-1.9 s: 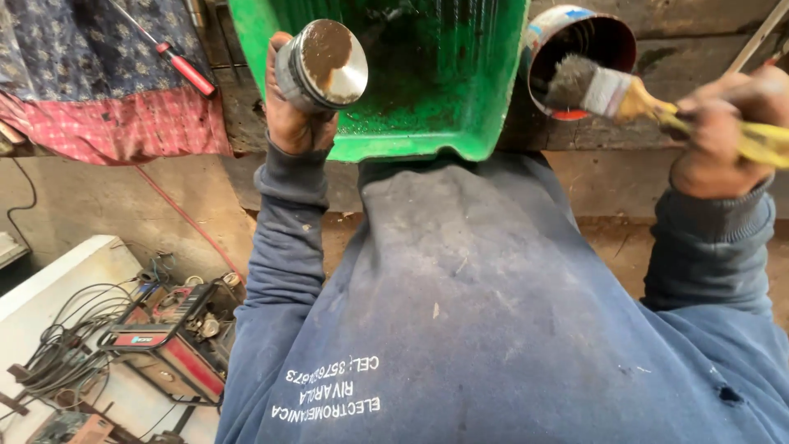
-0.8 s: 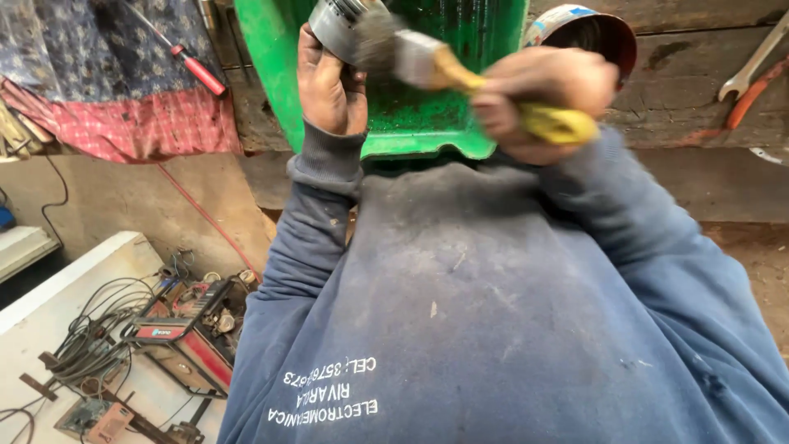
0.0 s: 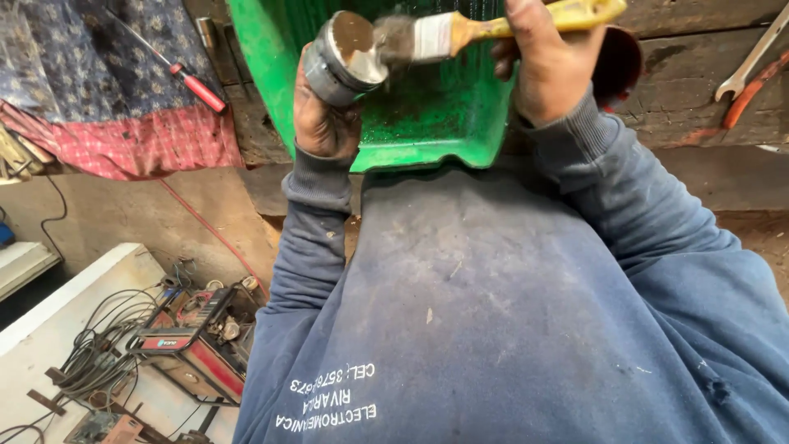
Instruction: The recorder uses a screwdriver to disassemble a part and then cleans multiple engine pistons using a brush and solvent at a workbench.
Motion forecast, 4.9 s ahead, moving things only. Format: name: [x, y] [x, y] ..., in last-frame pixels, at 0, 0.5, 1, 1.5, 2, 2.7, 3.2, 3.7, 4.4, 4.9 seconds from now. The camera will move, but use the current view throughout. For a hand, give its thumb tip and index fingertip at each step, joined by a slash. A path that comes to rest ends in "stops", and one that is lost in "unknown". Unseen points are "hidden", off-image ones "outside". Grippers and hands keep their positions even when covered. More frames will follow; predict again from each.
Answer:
metal engine piston: [345, 58] [355, 78] [348, 80] [356, 78] [359, 83] [334, 65] [356, 59] [362, 60] [366, 72] [370, 83]
yellow-handled paintbrush: [487, 30] [473, 29] [459, 78] [438, 130] [442, 103] [657, 76] [623, 57] [583, 70] [762, 13] [397, 113]
left hand: [327, 77]/[325, 40] [312, 86]/[326, 48] [337, 84]/[326, 59] [350, 84]/[334, 69] [345, 86]/[336, 62] [326, 77]/[285, 22] [340, 79]/[316, 61] [364, 82]/[345, 54] unknown
right hand: [522, 5]/[521, 17] outside [501, 80]/[514, 63] [439, 173]/[453, 155] [440, 136]/[456, 119] [679, 66]/[689, 66] [612, 65]/[622, 53] [570, 68]/[577, 61] outside [398, 127]/[426, 117]

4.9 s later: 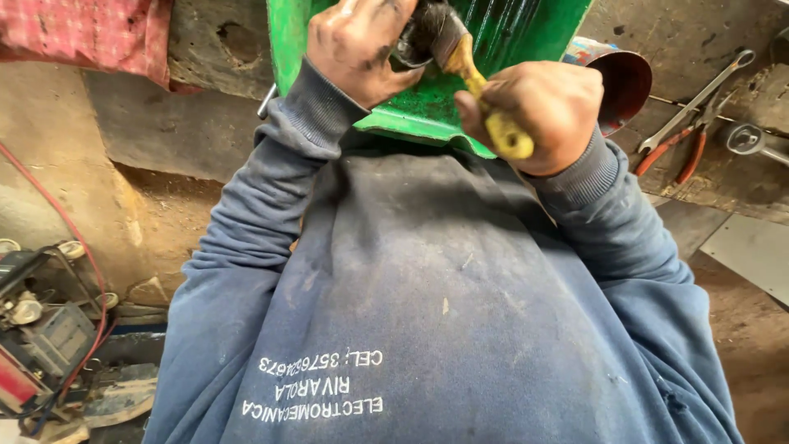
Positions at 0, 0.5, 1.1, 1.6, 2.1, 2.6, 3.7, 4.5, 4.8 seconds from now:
metal engine piston: [413, 39] [411, 31] [408, 31] [413, 37] [404, 23] [406, 20] [403, 31] [390, 18] [390, 22]
yellow-handled paintbrush: [473, 79] [473, 46] [470, 46] [460, 52] [443, 53] [443, 48] [482, 58] [483, 75] [516, 40]
left hand: [419, 62]/outside [412, 57]/[406, 9] [412, 56]/[403, 12] [418, 60]/[408, 3] [424, 52]/[402, 1] [424, 47]/outside [413, 49]/outside [407, 59]/outside [404, 62]/outside
right hand: [465, 93]/[506, 93] [463, 62]/[500, 65] [482, 47]/[502, 42] [463, 53]/[489, 58] [446, 55]/[475, 63] [454, 53]/[481, 59] [510, 62]/[525, 59] [503, 106]/[519, 87] [598, 149]/[705, 129]

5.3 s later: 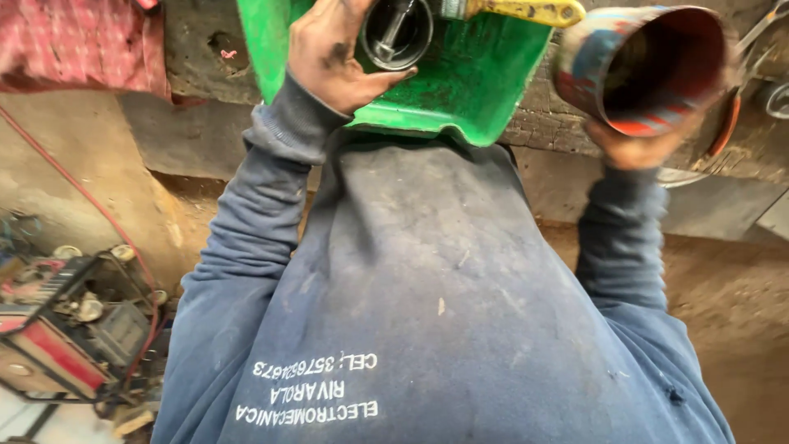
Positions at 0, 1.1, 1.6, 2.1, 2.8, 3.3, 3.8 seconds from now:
metal engine piston: [396, 31] outside outside outside outside outside outside
paint-stained open tin can: [644, 70] [411, 14] outside outside outside outside outside
left hand: [404, 63]/outside [434, 35]/outside [432, 35]/outside [407, 20]/outside [381, 27]/outside [371, 38]/outside [326, 19]/outside
right hand: [570, 133]/[703, 62] [451, 74]/outside unknown

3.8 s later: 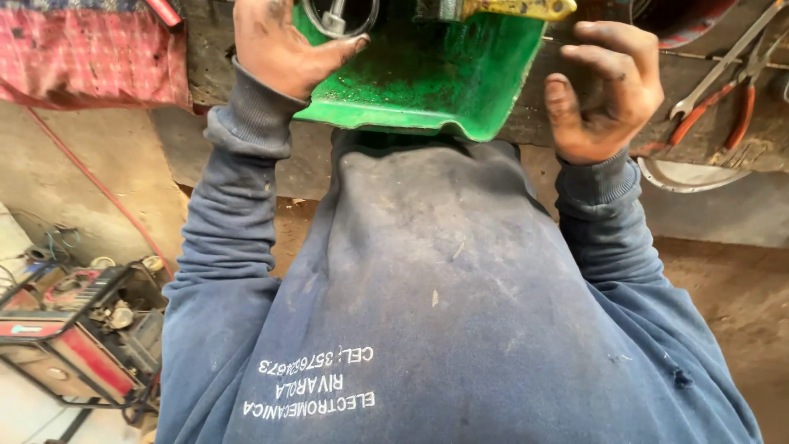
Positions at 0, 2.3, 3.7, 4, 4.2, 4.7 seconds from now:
metal engine piston: [339, 11] [463, 38] [480, 30] [501, 37] [534, 12] [438, 55]
metal engine piston: hidden hidden hidden hidden [401, 2] [402, 81]
left hand: [357, 39]/outside [360, 65]/[344, 8] unknown
right hand: [548, 76]/[575, 48] [464, 76]/outside [477, 74]/outside [492, 78]/outside [518, 58]/outside [481, 82]/[418, 6]

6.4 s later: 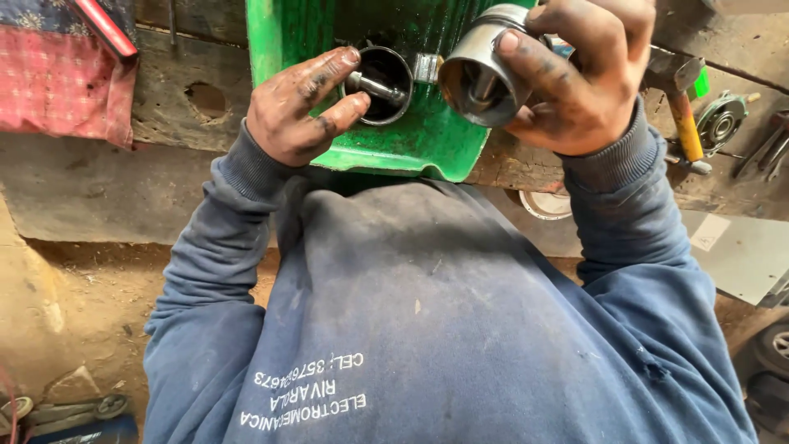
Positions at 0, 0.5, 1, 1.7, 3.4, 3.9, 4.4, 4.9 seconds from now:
metal engine piston: [489, 68] [494, 29] [518, 26] [496, 61] [490, 116] [437, 118] [384, 90] [378, 84]
left hand: [358, 103]/[363, 99] [354, 98]/[358, 94] [351, 99]/[359, 94] [349, 103]/[357, 99] [385, 70]/[399, 11] [438, 145]/[448, 69] [387, 113]/[373, 45] [378, 107]/[357, 37]
right hand: [494, 79]/[507, 38] [513, 40]/[472, 38] [560, 51]/[565, 19] [514, 78]/[497, 91] [457, 142]/[528, 85] [440, 157]/[485, 49] [474, 94]/[488, 62] [464, 79]/[475, 64]

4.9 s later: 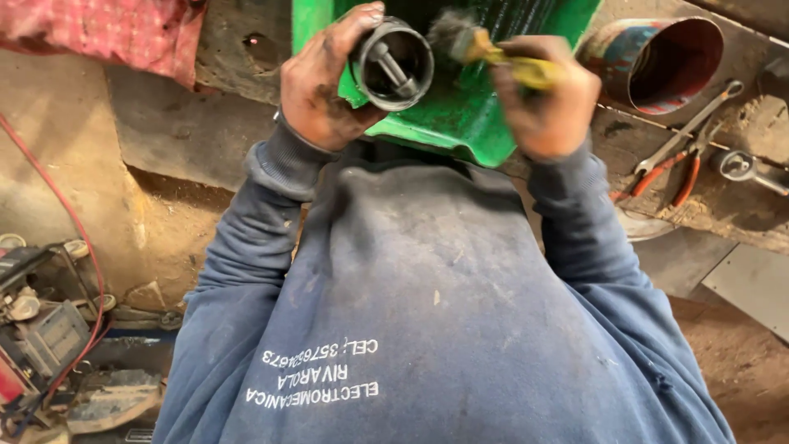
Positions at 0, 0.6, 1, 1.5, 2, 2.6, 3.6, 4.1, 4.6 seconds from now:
metal engine piston: [393, 64] [397, 64] [406, 61] [398, 64] [393, 56] [397, 50] [415, 52] [407, 43] [403, 28]
yellow-handled paintbrush: [496, 55] [425, 121] [466, 104] [495, 86] [474, 57] [460, 86] [535, 79] [520, 79] [516, 95]
left hand: [395, 88]/[368, 11] [396, 100]/[385, 25] [403, 92]/[386, 16] [405, 93]/[382, 21] [386, 85]/[380, 23] [392, 79]/[381, 8] [400, 87]/[407, 8] [396, 83]/[392, 9] [398, 67]/[386, 6]
right hand: [498, 63]/[514, 47] [432, 151]/[433, 134] [452, 120]/[470, 105] [507, 99]/[518, 86] [484, 97]/[487, 75] [476, 102]/[480, 93] [570, 77]/[584, 66] [553, 77]/[570, 63] [551, 96]/[571, 86]

